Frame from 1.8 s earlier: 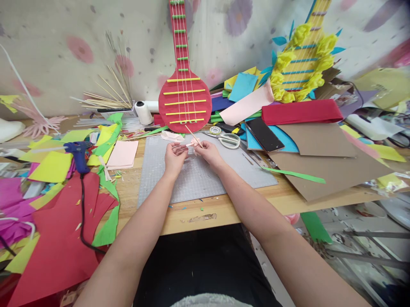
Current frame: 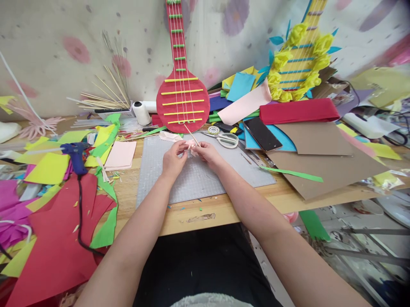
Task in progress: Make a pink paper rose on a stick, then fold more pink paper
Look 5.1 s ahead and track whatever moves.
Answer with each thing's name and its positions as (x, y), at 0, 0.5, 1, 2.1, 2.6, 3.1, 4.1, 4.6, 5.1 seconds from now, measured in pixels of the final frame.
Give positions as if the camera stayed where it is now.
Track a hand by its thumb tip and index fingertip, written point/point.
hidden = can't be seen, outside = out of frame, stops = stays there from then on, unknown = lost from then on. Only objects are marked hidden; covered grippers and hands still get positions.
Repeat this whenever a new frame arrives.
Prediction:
pink paper rose: (190, 146) (188, 145) (188, 146) (187, 149) (184, 143) (178, 140) (180, 142) (178, 144) (177, 142)
thin wooden stick: (193, 136) (188, 137) (182, 142) (189, 148) (186, 145) (187, 148) (190, 149) (188, 152) (186, 151)
left hand: (189, 153)/(186, 142) (186, 149)/(181, 141) (183, 146)/(176, 142) (182, 148)/(181, 146) (180, 147)/(172, 144) (178, 149)/(170, 144) (180, 148)/(171, 144) (174, 145)/(164, 147) (173, 143)/(165, 148)
right hand: (190, 147)/(199, 149) (188, 149)/(196, 151) (188, 153)/(193, 155) (191, 153)/(193, 154) (191, 152)/(192, 148) (188, 150)/(192, 157) (189, 149)/(195, 157) (187, 151)/(193, 155) (186, 151)/(190, 158)

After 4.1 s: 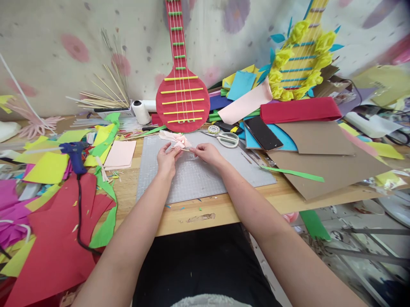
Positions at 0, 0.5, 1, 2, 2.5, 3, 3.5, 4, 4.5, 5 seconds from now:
thin wooden stick: (190, 148) (188, 151) (186, 151) (185, 151) (185, 151) (183, 150) (183, 151) (184, 151) (184, 149) (197, 153)
left hand: (180, 147)/(171, 143) (174, 144)/(164, 146) (172, 142)/(165, 148) (172, 146)/(162, 147) (172, 147)/(162, 148) (173, 148)/(163, 145) (173, 147)/(162, 147) (173, 146)/(162, 147) (173, 147)/(163, 146) (177, 149)/(172, 146)
right hand: (188, 148)/(195, 157) (187, 150)/(193, 155) (186, 151)/(189, 158) (185, 154)/(189, 155) (185, 153)/(188, 153) (185, 155)/(188, 154) (184, 154)/(187, 158) (186, 152)/(188, 152) (186, 151)/(188, 148) (199, 137)/(193, 140)

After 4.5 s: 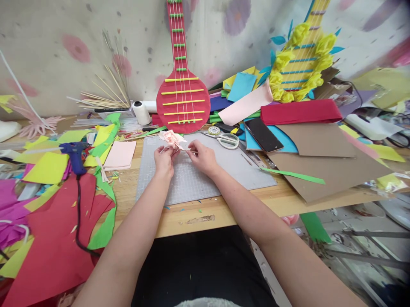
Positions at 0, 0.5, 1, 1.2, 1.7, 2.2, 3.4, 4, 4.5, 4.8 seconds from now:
pink paper rose: (174, 140) (181, 139) (183, 140) (183, 139) (182, 140) (181, 141) (179, 142) stops
thin wooden stick: (184, 150) (197, 154) (197, 157) (199, 157) (198, 157) (190, 153) (188, 152) (187, 152) stops
left hand: (173, 148)/(163, 147) (178, 150)/(172, 147) (179, 149)/(172, 147) (179, 149)/(174, 147) (178, 149)/(170, 148) (177, 148)/(166, 148) (175, 146)/(171, 146) (175, 148)/(165, 150) (174, 147)/(166, 150) (174, 147)/(168, 147)
right hand: (187, 152)/(188, 149) (200, 138)/(193, 141) (196, 143)/(192, 141) (192, 147)/(191, 141) (191, 147)/(191, 141) (190, 155)/(189, 141) (186, 153)/(192, 151) (186, 151)/(192, 152) (185, 152)/(192, 156) (186, 152)/(192, 156)

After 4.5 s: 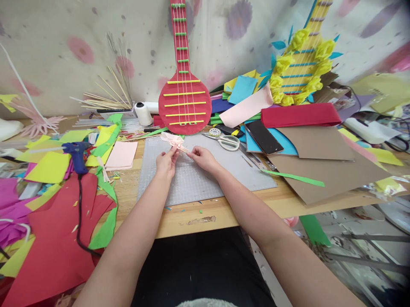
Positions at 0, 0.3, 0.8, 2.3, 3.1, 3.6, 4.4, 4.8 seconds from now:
pink paper rose: (178, 143) (178, 143) (177, 142) (176, 142) (177, 142) (177, 142) (178, 143) (194, 143)
thin wooden stick: (186, 153) (186, 151) (186, 151) (186, 152) (185, 152) (185, 154) (195, 136) (194, 136)
left hand: (175, 147)/(168, 151) (175, 148)/(170, 147) (175, 149)/(167, 149) (178, 149)/(163, 149) (171, 144)/(164, 145) (171, 146)/(164, 148) (172, 145)/(171, 144) (180, 147)/(179, 148)
right hand: (187, 153)/(193, 157) (187, 153)/(192, 157) (187, 153)/(192, 157) (186, 155)/(192, 159) (186, 154)/(193, 157) (186, 155)/(192, 159) (193, 149)/(198, 149) (192, 149)/(196, 152)

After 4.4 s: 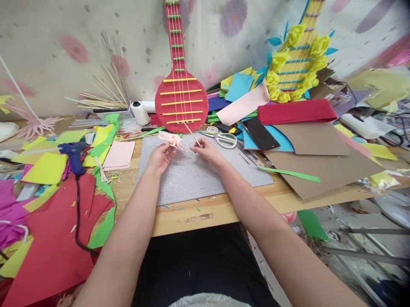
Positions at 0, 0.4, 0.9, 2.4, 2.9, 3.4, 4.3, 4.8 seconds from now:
pink paper rose: (175, 142) (191, 141) (187, 145) (186, 146) (186, 145) (186, 145) (185, 145) (182, 146)
thin wooden stick: (192, 135) (191, 135) (187, 137) (183, 140) (182, 140) (181, 139) (184, 139) (184, 149)
left hand: (170, 144)/(168, 143) (177, 146)/(176, 146) (185, 151)/(178, 144) (187, 151)/(178, 145) (184, 148)/(175, 143) (186, 149)/(178, 142) (181, 142)/(173, 143) (178, 143)/(177, 145)
right hand: (190, 148)/(196, 147) (189, 148)/(193, 151) (189, 152)/(193, 153) (187, 153)/(193, 154) (188, 154)/(189, 155) stops

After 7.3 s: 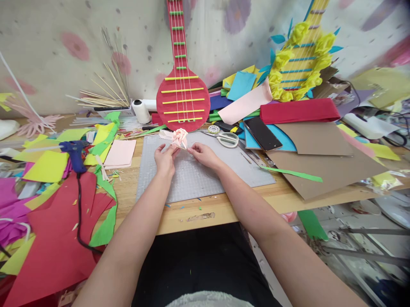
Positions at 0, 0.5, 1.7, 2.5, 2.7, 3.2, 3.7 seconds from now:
pink paper rose: (180, 138) (179, 138) (190, 144) (182, 143) (177, 141) (173, 139) (174, 139)
thin wooden stick: (188, 149) (188, 150) (200, 163) (194, 157) (187, 153) (184, 149) (184, 149)
left hand: (175, 145)/(164, 145) (175, 144)/(163, 145) (186, 148)/(175, 146) (180, 142)/(167, 147) (175, 141)/(164, 148) (171, 140)/(161, 145) (169, 141)/(164, 145)
right hand: (187, 149)/(191, 154) (186, 149)/(191, 153) (190, 142)/(189, 143) (186, 149)/(190, 145) (185, 153)/(190, 153) (187, 152)/(192, 151) (186, 151)/(190, 155)

